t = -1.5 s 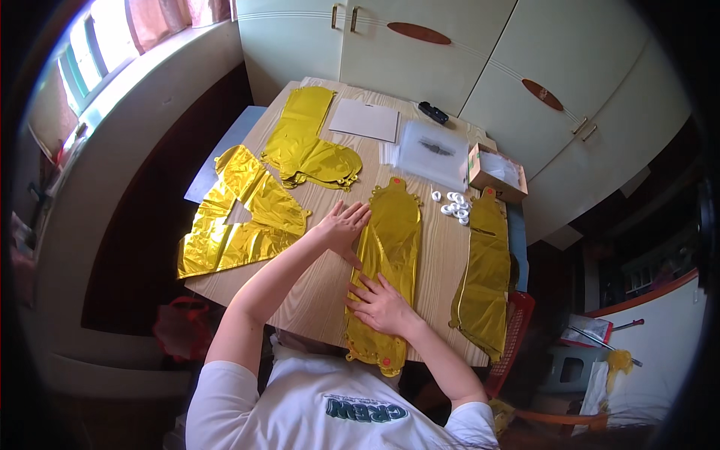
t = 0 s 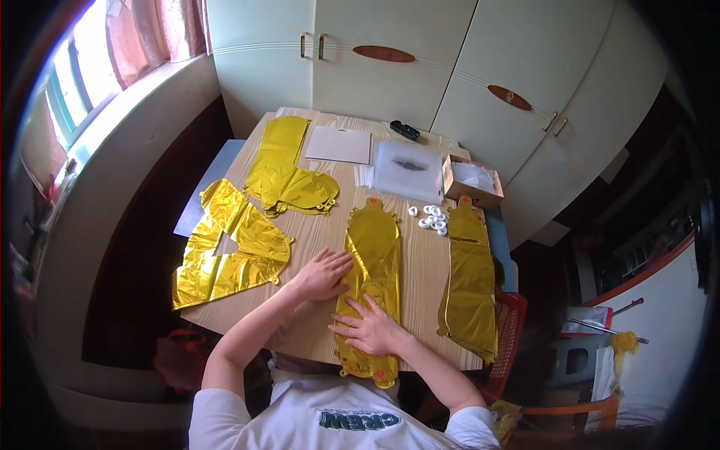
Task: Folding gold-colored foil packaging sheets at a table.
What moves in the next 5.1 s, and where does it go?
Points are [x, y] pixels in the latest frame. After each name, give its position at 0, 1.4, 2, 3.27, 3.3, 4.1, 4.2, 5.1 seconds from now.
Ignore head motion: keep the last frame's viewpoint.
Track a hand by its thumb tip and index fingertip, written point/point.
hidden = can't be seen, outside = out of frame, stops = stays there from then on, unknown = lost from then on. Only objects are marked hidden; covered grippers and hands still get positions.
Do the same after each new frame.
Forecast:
left hand: [347, 284]/[352, 256] [359, 299]/[362, 262] [358, 300]/[362, 264] unknown
right hand: [347, 341]/[331, 326] [379, 389]/[378, 370] [386, 380]/[385, 374] [395, 378]/[393, 376] [395, 378]/[393, 376] [388, 278]/[389, 260] stops

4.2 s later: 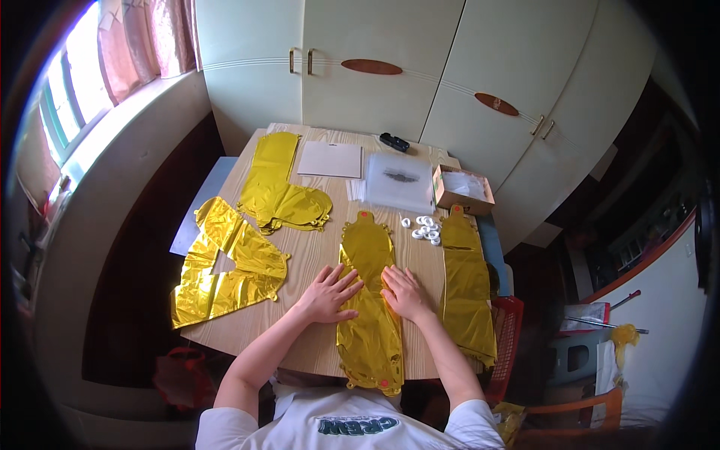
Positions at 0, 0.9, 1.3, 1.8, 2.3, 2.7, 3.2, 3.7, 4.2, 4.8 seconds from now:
right hand: [383, 290]/[384, 272] [381, 290]/[384, 269] [379, 272]/[382, 250] [384, 280]/[387, 268] [390, 314]/[388, 296] [385, 320]/[386, 295] [383, 329]/[386, 293] [395, 330]/[394, 313] [394, 341]/[393, 313] [389, 310]/[389, 276]

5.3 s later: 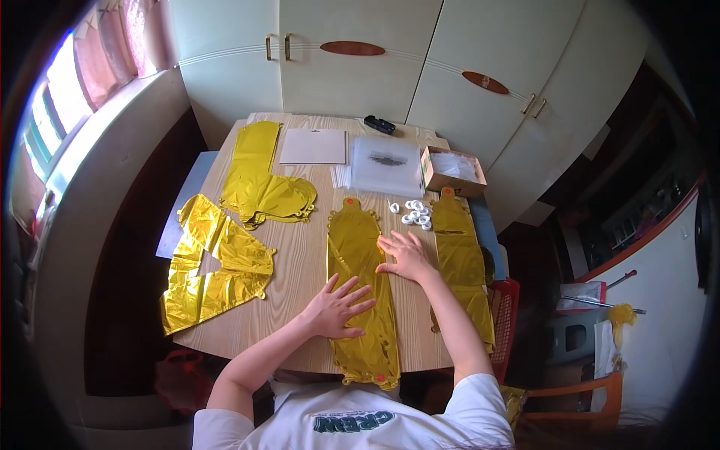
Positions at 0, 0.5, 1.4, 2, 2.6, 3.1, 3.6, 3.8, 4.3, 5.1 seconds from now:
long gold foil balloon with red valve dots: [361, 288] [361, 287] [358, 294] [357, 293] [359, 293] [357, 291] [357, 292] [358, 291] [358, 290] [359, 269]
left hand: [364, 332]/[375, 298] [363, 332]/[374, 298] [344, 289]/[340, 262] [340, 268]/[327, 234] [346, 279]/[333, 247] [347, 281]/[338, 249] [347, 281]/[341, 251] unknown
right hand: [375, 272]/[379, 241] [377, 252]/[381, 232] [363, 303]/[355, 287] [362, 303]/[354, 289] [372, 229]/[371, 217] [363, 223]/[362, 210] [364, 221]/[362, 213] [364, 220]/[362, 212] stops

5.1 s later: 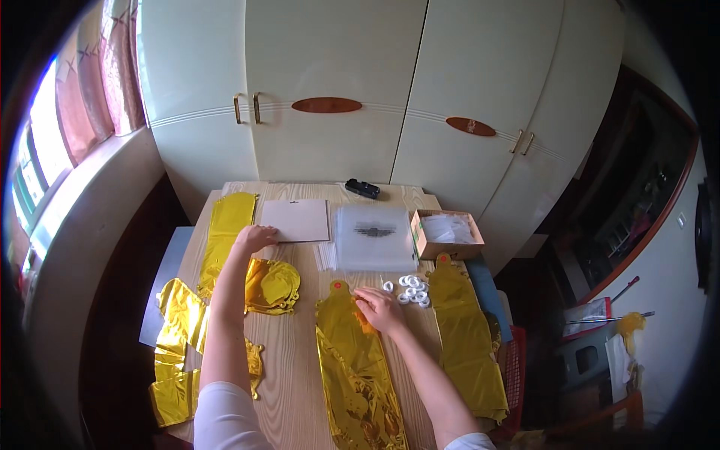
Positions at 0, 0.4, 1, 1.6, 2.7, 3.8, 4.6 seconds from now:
long gold foil balloon with red valve dots: [354, 367] [354, 372] [361, 407] stops
white backing card with hang slot: [295, 220] [287, 209] [345, 340] [350, 354] [353, 369] stops
left hand: [276, 242]/[275, 230] [263, 232]/[262, 230] [303, 370]/[306, 366] [341, 375]/[347, 357] [342, 394]/[354, 375] unknown
right hand: [358, 301]/[356, 291] [356, 300]/[356, 290] [402, 308]/[387, 299] [386, 347]/[390, 328] [368, 386]/[366, 364] stops

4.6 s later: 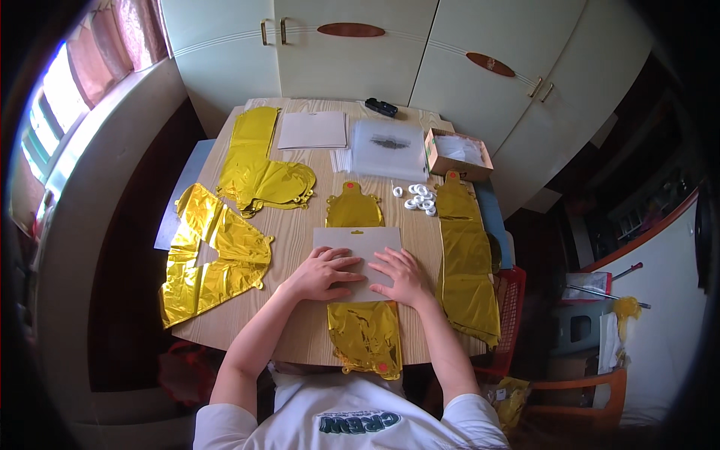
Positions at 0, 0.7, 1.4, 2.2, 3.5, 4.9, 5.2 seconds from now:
long gold foil balloon with red valve dots: [360, 290] [360, 290] [359, 291] [358, 263] [348, 307] stops
white backing card with hang slot: [358, 263] [360, 263] [357, 256] [358, 260] [351, 311] stops
left hand: [347, 293]/[363, 277] [348, 293]/[362, 279] [344, 289]/[358, 273] [335, 283]/[348, 270] [329, 358]/[321, 337] [361, 384]/[363, 352] [362, 388]/[364, 351]
right hand: [371, 287]/[371, 263] [403, 371]/[380, 343] [389, 285]/[388, 277] [374, 305]/[392, 254] [368, 354]/[389, 311] stops

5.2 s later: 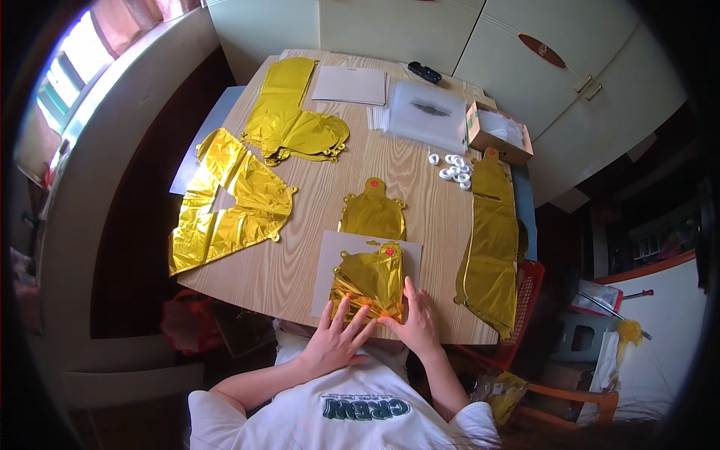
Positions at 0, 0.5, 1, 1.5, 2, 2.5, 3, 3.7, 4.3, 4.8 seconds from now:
right hand: [380, 320]/[409, 278] [392, 289]/[416, 252] [399, 271]/[408, 240] [397, 265]/[399, 239] [373, 317]/[370, 297] [357, 345]/[369, 301] [371, 313]/[383, 279] [379, 269]/[399, 236] [400, 221]/[413, 196] [389, 317]/[409, 267]

